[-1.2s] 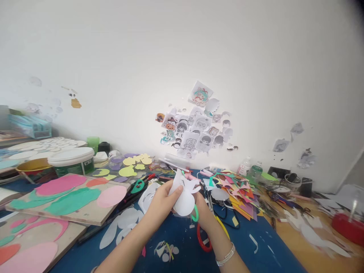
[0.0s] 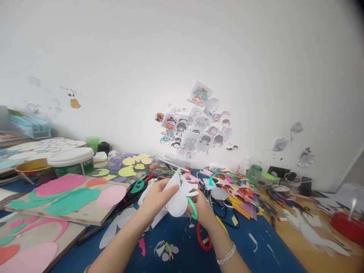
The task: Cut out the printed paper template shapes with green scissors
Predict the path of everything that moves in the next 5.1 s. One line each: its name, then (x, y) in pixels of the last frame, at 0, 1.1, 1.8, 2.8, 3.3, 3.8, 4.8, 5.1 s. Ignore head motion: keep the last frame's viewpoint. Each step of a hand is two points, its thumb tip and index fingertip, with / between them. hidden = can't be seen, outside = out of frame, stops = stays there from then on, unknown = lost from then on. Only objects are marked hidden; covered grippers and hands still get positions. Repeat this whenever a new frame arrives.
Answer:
green scissors: (191, 203) (187, 198) (185, 195) (184, 194) (183, 195) (181, 198) stops
white paper figure cutout: (179, 195) (174, 184) (169, 179) (166, 175) (166, 172) (167, 171) (169, 172) (170, 173)
left hand: (179, 184)/(180, 186) (188, 193)/(186, 192) (175, 179)/(170, 194) (174, 178)/(170, 186) (172, 176)/(170, 185) (168, 174)/(168, 171) (168, 177)/(161, 187) (168, 178)/(161, 190)
right hand: (178, 202)/(178, 189) (179, 195)/(184, 185) (177, 199)/(177, 194) (176, 201)/(179, 200) (176, 203)/(178, 203) (177, 206)/(177, 206) (176, 210)/(179, 210) (176, 208)/(178, 209)

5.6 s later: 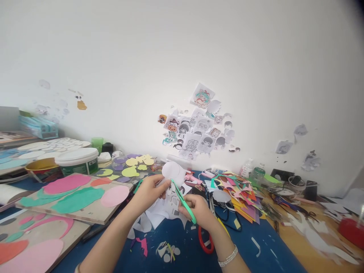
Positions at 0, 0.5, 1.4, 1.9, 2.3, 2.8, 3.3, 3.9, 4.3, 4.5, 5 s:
green scissors: (183, 201) (183, 200) (184, 202) (184, 203) (184, 204) (184, 204) (187, 201) (190, 203) (193, 208) (193, 206) (193, 203)
white paper figure cutout: (173, 176) (174, 176) (176, 180) (178, 183) (179, 186) (179, 187) (179, 182) (181, 184) (181, 188) (181, 187) (183, 185)
left hand: (171, 180)/(164, 192) (171, 182)/(167, 190) (172, 185)/(168, 194) (173, 188)/(173, 193) (175, 192)/(176, 199) (176, 192)/(176, 199) (176, 183)/(176, 188) (183, 185)/(183, 188) (186, 189)/(184, 198) (186, 187)/(180, 202) (183, 186)/(179, 212)
right hand: (179, 210)/(180, 212) (178, 209)/(181, 210) (178, 210)/(182, 212) (177, 212)/(181, 213) (176, 211)/(178, 210) (177, 211)/(179, 211) (178, 206)/(178, 204) (180, 206)/(179, 203) (181, 208)/(181, 206) (182, 204)/(181, 204) (182, 202)/(184, 203)

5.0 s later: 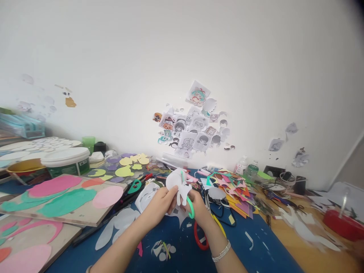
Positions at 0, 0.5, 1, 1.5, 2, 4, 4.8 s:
white paper figure cutout: (178, 184) (180, 183) (180, 183) (182, 183) (179, 186) (174, 191) (174, 192)
left hand: (179, 185)/(174, 211) (181, 188)/(178, 211) (180, 188)/(177, 212) (178, 184)/(174, 198) (173, 179)/(169, 193) (177, 182)/(176, 191) (178, 185)/(175, 195)

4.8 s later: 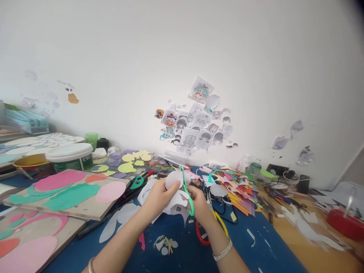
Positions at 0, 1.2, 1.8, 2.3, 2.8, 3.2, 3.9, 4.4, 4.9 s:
green scissors: (187, 193) (186, 194) (184, 194) (191, 187) (193, 187) (191, 188) (187, 200) (198, 204) (196, 214)
white paper figure cutout: (176, 188) (171, 192) (170, 194) (176, 196) (182, 201) (183, 199) (180, 217) (189, 233) (185, 240)
left hand: (180, 181)/(177, 191) (176, 187)/(176, 195) (176, 192)/(170, 198) (181, 195)/(174, 204) (186, 208)/(178, 210) (184, 198)/(176, 203) (179, 227)/(169, 228) (171, 210)/(162, 219) (165, 205)/(165, 207)
right hand: (178, 199)/(176, 192) (178, 202)/(179, 201) (178, 204)/(178, 205) (183, 192)/(185, 185) (186, 194)/(186, 186) (188, 195)/(187, 187) (190, 207)/(185, 203) (194, 216)/(192, 210) (194, 225)/(190, 217)

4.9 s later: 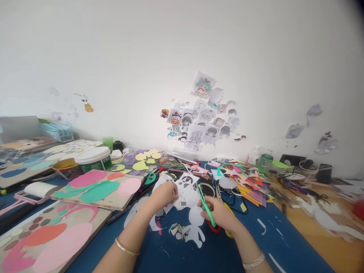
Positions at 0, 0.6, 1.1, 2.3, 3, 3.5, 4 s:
green scissors: (205, 204) (211, 198) (205, 186) (205, 189) (215, 178) (190, 189) (165, 194)
white paper figure cutout: (196, 226) (201, 221) (192, 202) (198, 203) (206, 194) (183, 216) (158, 225)
printed paper template sheet with cut holes: (185, 191) (185, 191) (185, 191) (185, 191) (185, 190) (169, 176) (162, 174)
left hand: (176, 197)/(176, 199) (179, 207)/(181, 189) (178, 196)/(185, 189) (191, 194)/(189, 194) (175, 187)/(180, 184) (161, 165)/(162, 172) (155, 164)/(159, 169)
right hand: (203, 214)/(199, 207) (204, 206)/(204, 201) (198, 193)/(198, 186) (200, 193)/(199, 185) (207, 183)/(207, 177) (182, 196)/(184, 189) (166, 201)/(164, 192)

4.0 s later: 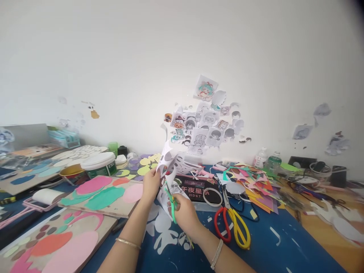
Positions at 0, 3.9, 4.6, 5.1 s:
green scissors: (171, 200) hidden (200, 190) (216, 181)
printed paper template sheet with cut holes: (168, 179) (184, 190) (185, 188) (198, 174)
left hand: (160, 169)/(164, 174) (173, 182)/(174, 165) (178, 178)/(179, 167) (186, 179)/(184, 165)

